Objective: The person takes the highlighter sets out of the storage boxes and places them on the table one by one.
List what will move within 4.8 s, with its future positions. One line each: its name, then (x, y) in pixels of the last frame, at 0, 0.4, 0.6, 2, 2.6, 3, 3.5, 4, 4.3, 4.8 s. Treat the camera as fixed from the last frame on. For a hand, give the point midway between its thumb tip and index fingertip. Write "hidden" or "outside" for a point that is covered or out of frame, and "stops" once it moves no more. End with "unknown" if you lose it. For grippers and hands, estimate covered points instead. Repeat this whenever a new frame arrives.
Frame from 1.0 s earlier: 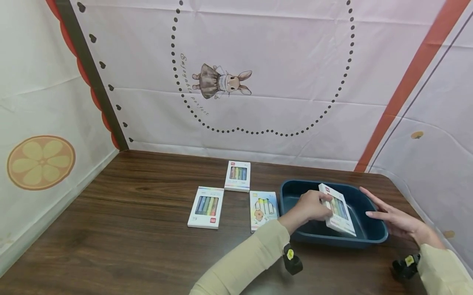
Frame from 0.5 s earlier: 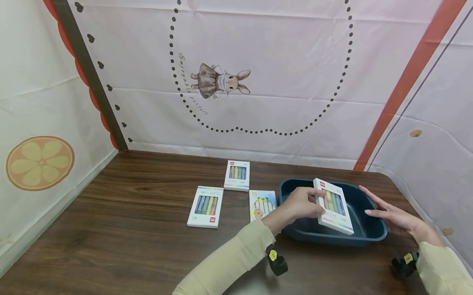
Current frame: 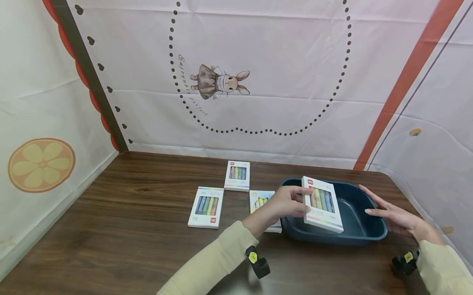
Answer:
white highlighter box with red logo: (322, 204) (313, 203) (307, 202) (268, 202) (254, 207) (248, 211) (239, 221) (235, 230) (235, 233) (233, 240)
left hand: (311, 202) (301, 202) (294, 201) (255, 201) (240, 207) (234, 212) (225, 221) (221, 231) (221, 234) (220, 241)

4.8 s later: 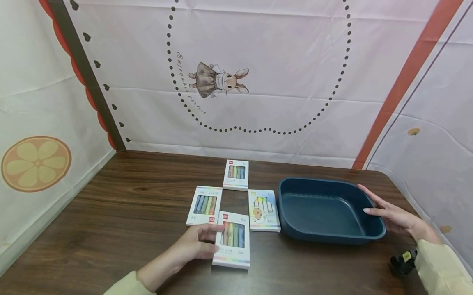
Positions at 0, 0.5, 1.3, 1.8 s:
white highlighter box with red logo: (232, 239) (232, 245) (232, 250) (232, 251)
left hand: (218, 240) (218, 247) (219, 255) (217, 255)

